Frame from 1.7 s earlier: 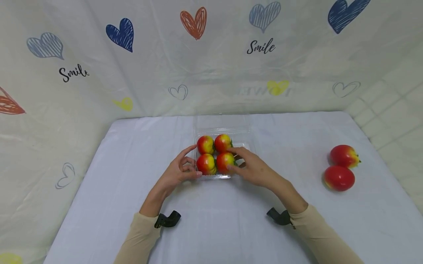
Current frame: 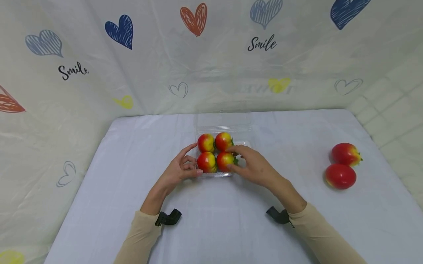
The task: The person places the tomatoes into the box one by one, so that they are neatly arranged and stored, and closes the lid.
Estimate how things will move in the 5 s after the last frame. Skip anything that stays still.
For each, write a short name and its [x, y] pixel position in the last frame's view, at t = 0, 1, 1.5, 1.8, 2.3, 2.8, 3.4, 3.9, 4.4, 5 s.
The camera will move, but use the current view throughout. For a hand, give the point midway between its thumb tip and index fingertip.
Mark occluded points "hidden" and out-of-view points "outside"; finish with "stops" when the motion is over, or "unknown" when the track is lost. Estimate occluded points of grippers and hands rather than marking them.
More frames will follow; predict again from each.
right hand: [233, 160] [236, 157] [250, 148] [258, 144] [277, 137] [290, 134] [306, 130] [320, 129] [331, 130] [339, 131]

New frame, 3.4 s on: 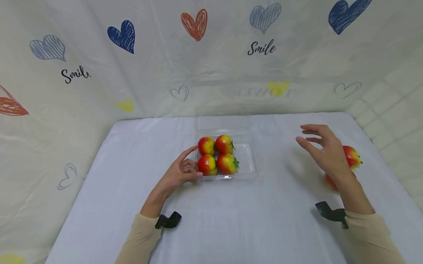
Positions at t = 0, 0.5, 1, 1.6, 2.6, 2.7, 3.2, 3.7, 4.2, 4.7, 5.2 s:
red and yellow tomato: [350, 157] [350, 157] [350, 157] [350, 157] [350, 157] [350, 157] [350, 157] [343, 155] [345, 149] [341, 145] [332, 143]
right hand: [305, 133] [320, 132] [330, 133] [339, 135] [351, 140] [350, 142] [353, 146] [353, 149] [351, 140] [344, 136] [341, 135]

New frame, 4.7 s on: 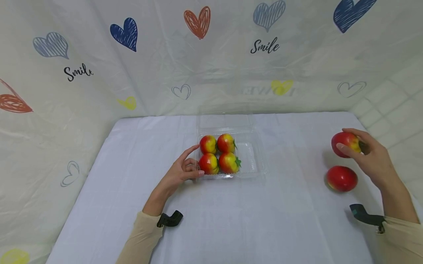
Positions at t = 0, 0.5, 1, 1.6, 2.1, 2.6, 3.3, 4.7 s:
red and yellow tomato: [346, 144] [336, 142] [326, 141] [306, 140] [298, 143] [284, 146] [268, 146] [256, 144]
right hand: [347, 136] [344, 134] [332, 133] [314, 136] [306, 139] [291, 144] [275, 145] [262, 143]

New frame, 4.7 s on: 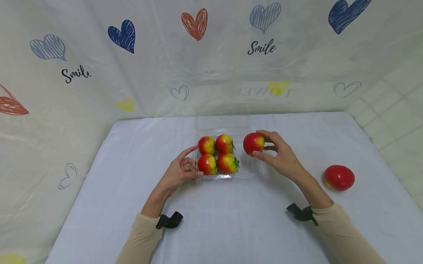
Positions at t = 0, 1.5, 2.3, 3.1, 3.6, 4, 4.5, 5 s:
red and yellow tomato: [254, 144] [245, 142] stops
right hand: [260, 143] [252, 143] [249, 143] [248, 143] [249, 143] [250, 142] [259, 138] [268, 140]

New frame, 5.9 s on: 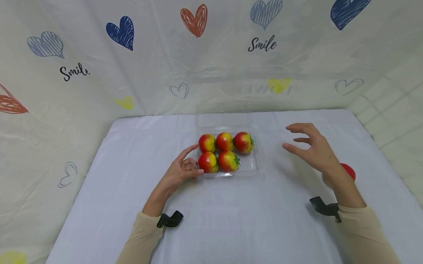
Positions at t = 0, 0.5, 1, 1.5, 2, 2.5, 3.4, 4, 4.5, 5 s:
red and yellow tomato: [346, 173] [346, 173] [346, 173] [346, 173] [346, 173] [346, 173] [338, 175] [332, 169] [328, 162] [323, 157]
right hand: [292, 137] [303, 142] [314, 147] [328, 152] [335, 157] [337, 164] [343, 173] [339, 166] [336, 159] [331, 156]

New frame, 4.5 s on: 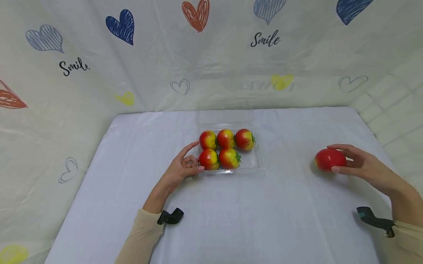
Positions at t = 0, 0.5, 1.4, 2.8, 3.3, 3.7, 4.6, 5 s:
red and yellow tomato: [330, 160] [326, 155] [310, 149] [285, 143] [273, 144] [264, 149] [254, 152] [252, 154]
right hand: [338, 158] [333, 154] [315, 148] [286, 139] [277, 144] [269, 148] [259, 152] [257, 155]

